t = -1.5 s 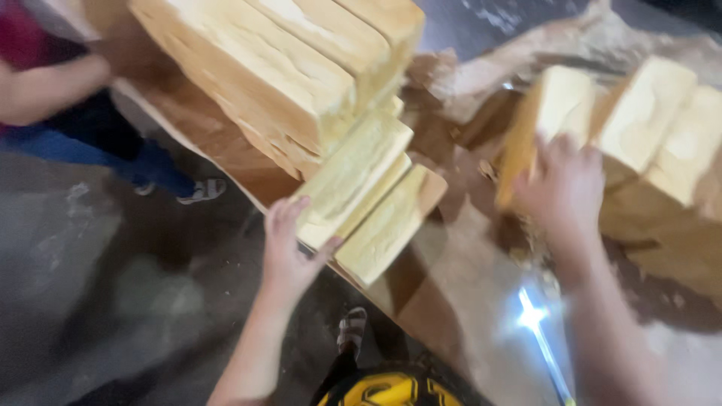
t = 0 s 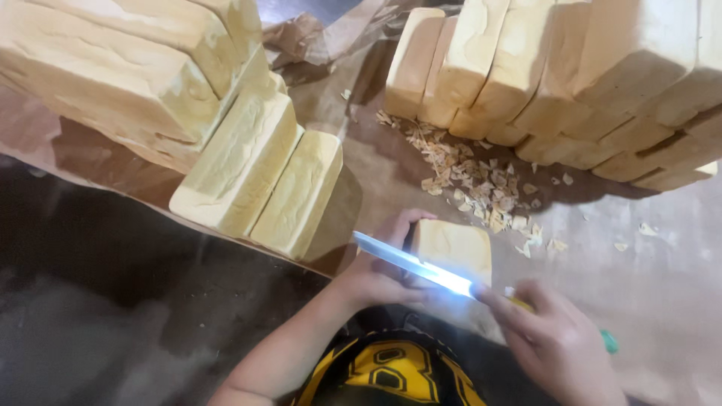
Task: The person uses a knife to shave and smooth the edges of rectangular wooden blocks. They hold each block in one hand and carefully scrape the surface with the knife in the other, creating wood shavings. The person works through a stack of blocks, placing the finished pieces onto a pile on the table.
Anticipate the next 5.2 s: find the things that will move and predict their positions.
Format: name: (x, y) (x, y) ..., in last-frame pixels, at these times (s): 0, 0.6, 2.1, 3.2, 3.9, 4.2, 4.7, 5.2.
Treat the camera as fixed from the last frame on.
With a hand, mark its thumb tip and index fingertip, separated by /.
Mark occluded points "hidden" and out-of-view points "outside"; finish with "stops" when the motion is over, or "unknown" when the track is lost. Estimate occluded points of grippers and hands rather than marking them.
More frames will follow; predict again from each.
long knife with green handle: (463, 285) (495, 267) (516, 313) (448, 301) (473, 292) (467, 306) (448, 283) (449, 275)
pale yellow rectangular block: (451, 259) (441, 261) (434, 249) (380, 254) (407, 261) (423, 262) (429, 261) (440, 277)
left hand: (438, 306)/(429, 222) (438, 307)/(421, 225) (443, 288)/(407, 215) (331, 294)/(293, 274) (401, 304)/(386, 218) (415, 304)/(404, 228) (428, 311)/(413, 232) (441, 324)/(431, 248)
right hand: (511, 328)/(492, 302) (531, 309)/(522, 281) (540, 337)/(541, 316) (472, 330)/(463, 298) (510, 326)/(496, 298) (494, 325)/(475, 297) (498, 320)/(482, 293) (486, 305)/(475, 278)

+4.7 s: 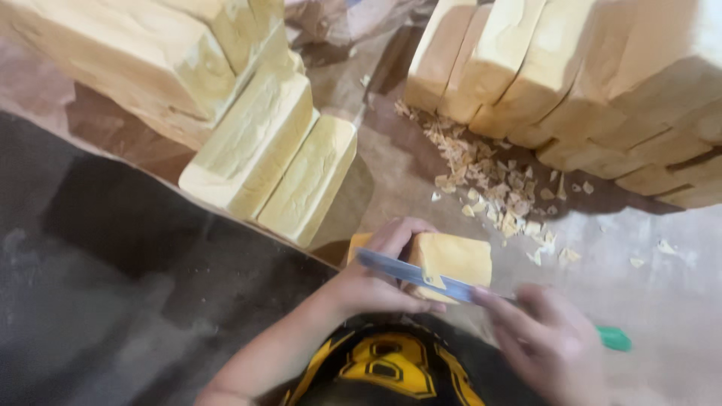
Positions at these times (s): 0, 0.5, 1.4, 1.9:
long knife with green handle: (460, 291) (463, 283) (495, 310) (581, 262)
pale yellow rectangular block: (444, 267) (454, 285) (454, 274) (404, 261)
left hand: (438, 318)/(431, 235) (450, 332)/(449, 253) (447, 321)/(439, 240) (448, 233)/(439, 179)
right hand: (509, 335)/(496, 306) (498, 318)/(491, 290) (510, 337)/(516, 303) (561, 278)/(566, 264)

